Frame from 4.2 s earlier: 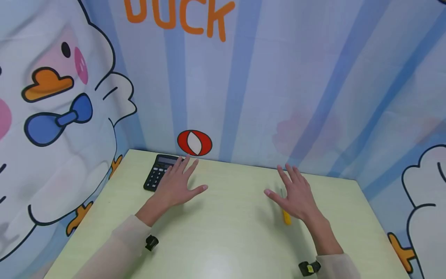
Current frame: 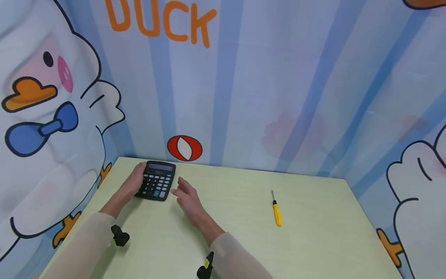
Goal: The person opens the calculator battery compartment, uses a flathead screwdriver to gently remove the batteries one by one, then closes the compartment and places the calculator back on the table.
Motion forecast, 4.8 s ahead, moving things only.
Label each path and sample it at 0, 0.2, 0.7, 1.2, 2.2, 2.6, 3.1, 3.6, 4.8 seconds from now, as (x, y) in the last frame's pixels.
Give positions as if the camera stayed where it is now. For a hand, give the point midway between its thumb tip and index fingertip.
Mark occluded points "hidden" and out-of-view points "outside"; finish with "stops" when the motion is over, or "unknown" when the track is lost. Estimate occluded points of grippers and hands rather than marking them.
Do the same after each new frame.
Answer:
black calculator: (157, 180) (156, 181) (156, 181) (156, 181) (165, 175) (176, 171) (184, 173) (196, 174) (216, 173)
right hand: (179, 179) (179, 179) (175, 182) (173, 182) (188, 175) (199, 172) (208, 170) (214, 171) (232, 168)

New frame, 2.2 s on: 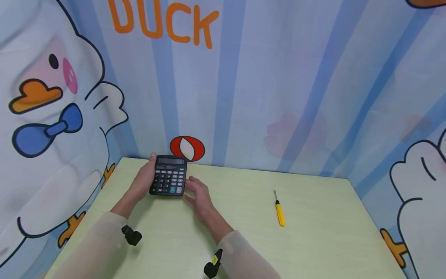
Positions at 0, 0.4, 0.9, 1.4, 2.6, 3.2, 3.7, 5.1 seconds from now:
black calculator: (169, 175) (180, 172) (190, 174) (202, 174) (221, 173) (225, 173) (227, 175) (229, 180)
left hand: (160, 156) (171, 156) (181, 158) (189, 155) (206, 158) (209, 161) (208, 163) (214, 168)
right hand: (190, 175) (202, 172) (210, 171) (216, 171) (234, 169) (243, 167) (244, 169) (242, 175)

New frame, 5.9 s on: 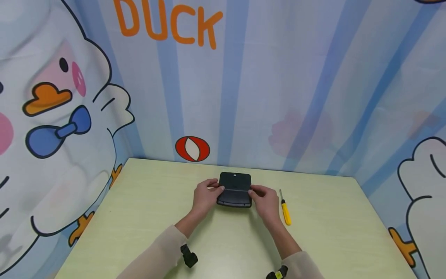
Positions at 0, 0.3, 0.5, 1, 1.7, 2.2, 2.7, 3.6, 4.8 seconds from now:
black calculator: (235, 190) (233, 196) (232, 198) stops
left hand: (221, 180) (220, 185) (219, 187) (219, 189) (220, 189) (230, 192) (233, 193) stops
right hand: (247, 185) (246, 191) (245, 192) (244, 194) (245, 194) (244, 192) (234, 193) stops

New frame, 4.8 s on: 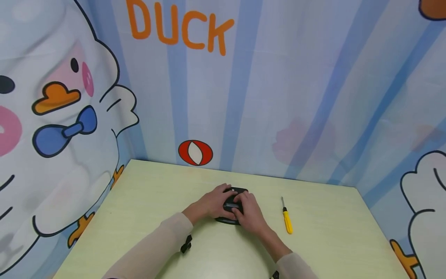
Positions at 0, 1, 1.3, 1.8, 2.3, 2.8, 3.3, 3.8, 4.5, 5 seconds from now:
small black battery cover: (233, 205) (232, 204) (233, 203) (236, 202) (239, 202) (246, 204) (252, 203) (258, 204) (263, 206) (263, 209)
right hand: (233, 200) (230, 200) (231, 200) (234, 200) (236, 201) (241, 201) (246, 199) (252, 199) (259, 201) (259, 205)

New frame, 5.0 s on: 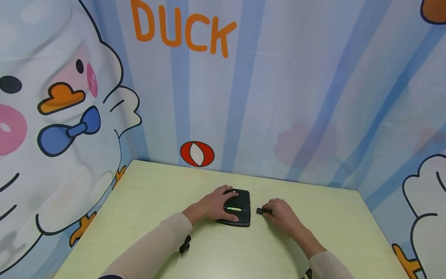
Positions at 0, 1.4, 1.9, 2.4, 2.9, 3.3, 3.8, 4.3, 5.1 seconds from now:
right hand: (260, 206) (259, 208) (259, 209) (257, 207) (251, 207) (248, 209) stops

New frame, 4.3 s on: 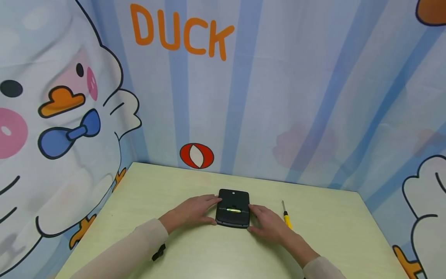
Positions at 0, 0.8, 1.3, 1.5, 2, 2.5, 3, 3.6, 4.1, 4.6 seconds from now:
black calculator: (233, 208) (233, 208) (233, 207) (232, 208) (231, 209) (230, 209) (229, 212) (228, 216) stops
right hand: (246, 211) (246, 210) (246, 209) (246, 210) (245, 211) (244, 212) (242, 214) (241, 218) (241, 213) (233, 212)

